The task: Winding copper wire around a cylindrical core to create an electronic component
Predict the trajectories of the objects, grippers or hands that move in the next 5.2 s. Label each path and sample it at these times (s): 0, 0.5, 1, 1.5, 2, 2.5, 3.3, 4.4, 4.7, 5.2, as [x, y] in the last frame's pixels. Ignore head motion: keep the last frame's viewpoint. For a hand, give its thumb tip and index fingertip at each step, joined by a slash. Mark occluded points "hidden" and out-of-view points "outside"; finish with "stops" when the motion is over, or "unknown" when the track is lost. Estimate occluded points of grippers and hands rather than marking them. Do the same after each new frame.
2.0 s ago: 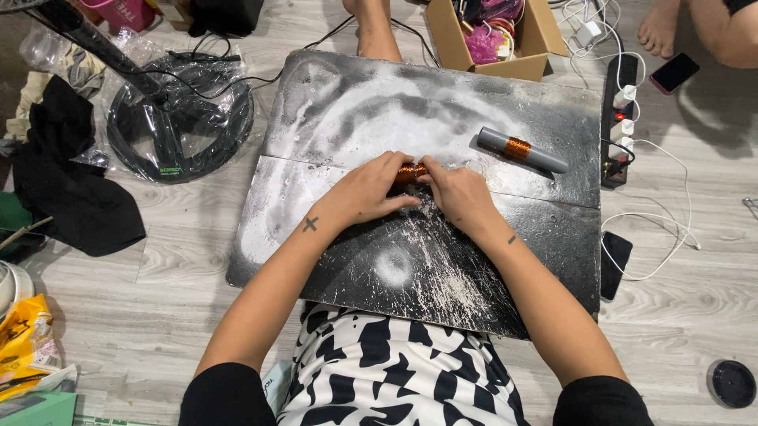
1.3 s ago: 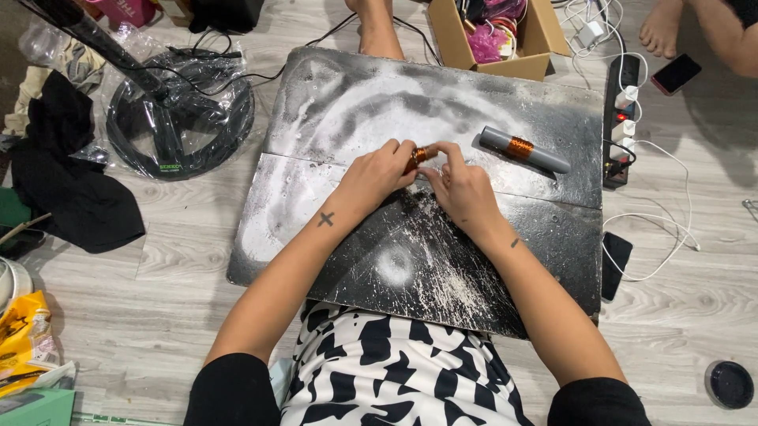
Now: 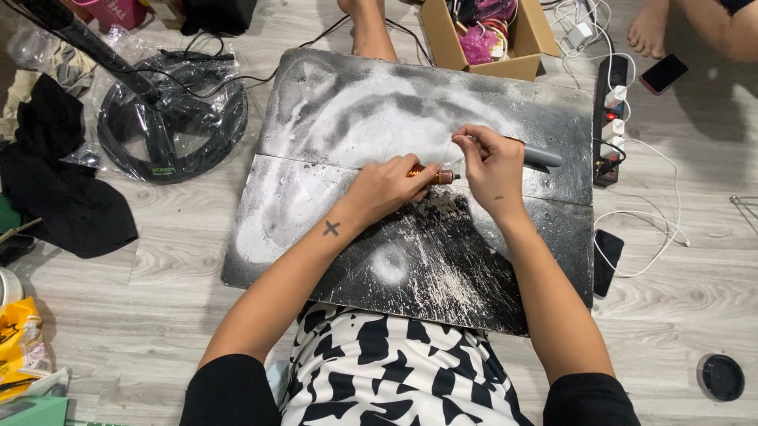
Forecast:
copper-wound motor armature: [431, 176] [435, 190] [408, 143] [404, 205] [393, 175] [389, 182] [385, 191] [380, 162] [389, 210] [386, 164]
left hand: [426, 183]/[436, 163] [422, 195]/[430, 172] [403, 160]/[395, 128] [398, 217]/[394, 193] [391, 191]/[385, 169] [388, 196]/[382, 178] [384, 205]/[380, 187] [381, 182]/[377, 164] [389, 226]/[387, 212] [387, 179]/[382, 166]
right hand: [454, 133]/[453, 135] [447, 137]/[449, 142] [422, 181]/[417, 177] [419, 176]/[416, 174] [408, 183]/[406, 185] [408, 189]/[404, 184] [409, 186]/[401, 183] [406, 193]/[403, 192] [411, 176]/[408, 173] [410, 189]/[406, 185]

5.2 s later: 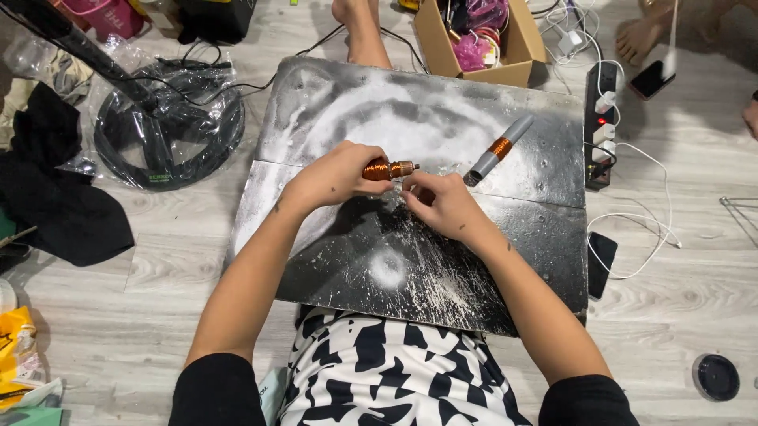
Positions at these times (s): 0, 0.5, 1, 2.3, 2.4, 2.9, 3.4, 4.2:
copper-wound motor armature: [385, 170] [394, 202] [384, 165] [386, 201] [384, 183] [385, 205] [382, 165] [384, 165]
left hand: [386, 185]/[380, 173] [395, 216]/[388, 206] [389, 180]/[381, 169] [389, 213]/[379, 205] [386, 197]/[378, 190] [391, 217]/[384, 211] [385, 180]/[380, 174] [392, 177]/[391, 174]
right hand: [408, 195]/[404, 191] [414, 179]/[411, 177] [408, 193]/[405, 191] [407, 180]/[405, 179] [405, 191]/[401, 192] [405, 183]/[400, 182] [406, 194]/[404, 189] [406, 191]/[404, 191]

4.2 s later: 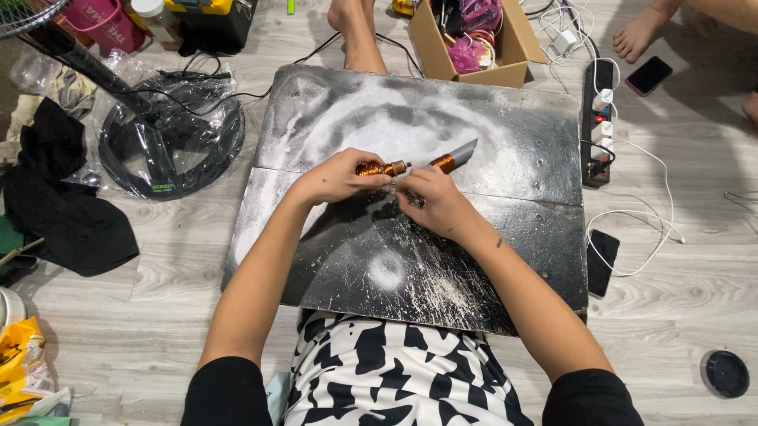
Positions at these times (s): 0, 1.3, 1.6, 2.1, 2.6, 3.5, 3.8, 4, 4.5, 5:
copper-wound motor armature: [378, 169] [306, 119] [240, 104] [227, 101] [178, 104] [378, 132] [403, 154] [409, 167] [397, 169] [393, 177]
grey pipe with copper wire coil: [445, 163] [461, 152] [488, 144] [502, 147] [504, 141] [535, 120] [535, 120] [535, 120] [518, 110] [455, 139]
left hand: [386, 181]/[385, 178] [318, 122]/[312, 116] [251, 100]/[255, 101] [239, 96]/[242, 97] [183, 95]/[190, 96] [394, 140]/[399, 127] [413, 161]/[414, 149] [412, 176]/[412, 166] [407, 177]/[410, 169] [401, 186]/[409, 176]
right hand: [400, 194]/[398, 194] [460, 163]/[457, 137] [486, 153]/[486, 132] [501, 152]/[501, 135] [504, 149]/[506, 133] [421, 171]/[417, 144] [427, 168]/[430, 166] [425, 176]/[422, 173] [518, 122]/[520, 97] [443, 144]/[455, 99]

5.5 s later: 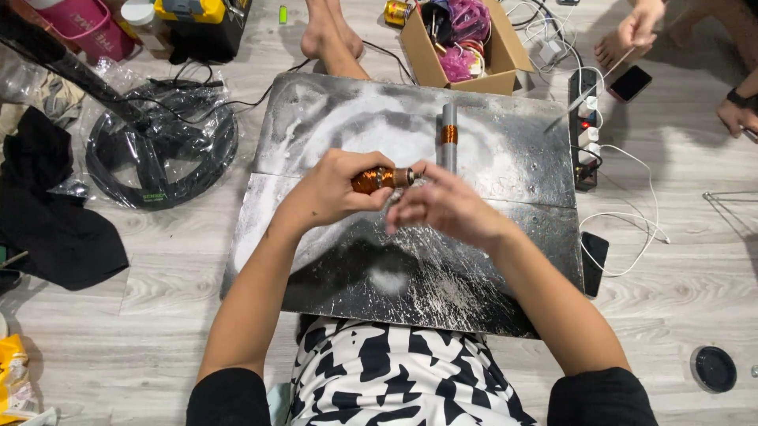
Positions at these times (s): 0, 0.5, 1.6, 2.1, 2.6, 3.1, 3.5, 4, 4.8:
copper-wound motor armature: [380, 179] [396, 210] [390, 210] [388, 191] [397, 228] [387, 202] [388, 210] [398, 227] [402, 229]
left hand: [388, 189]/[393, 176] [401, 220]/[391, 212] [389, 222]/[377, 211] [387, 203]/[377, 193] [395, 239]/[391, 226] [388, 211]/[384, 201] [386, 223]/[383, 204] [395, 236]/[391, 230] [400, 240]/[392, 236]
right hand: [417, 187]/[394, 176] [409, 207]/[404, 207] [406, 207]/[398, 205] [406, 217]/[402, 216] [414, 201]/[411, 201] [410, 214]/[403, 208] [409, 220]/[405, 219] [418, 192]/[413, 189] [428, 194]/[424, 193]

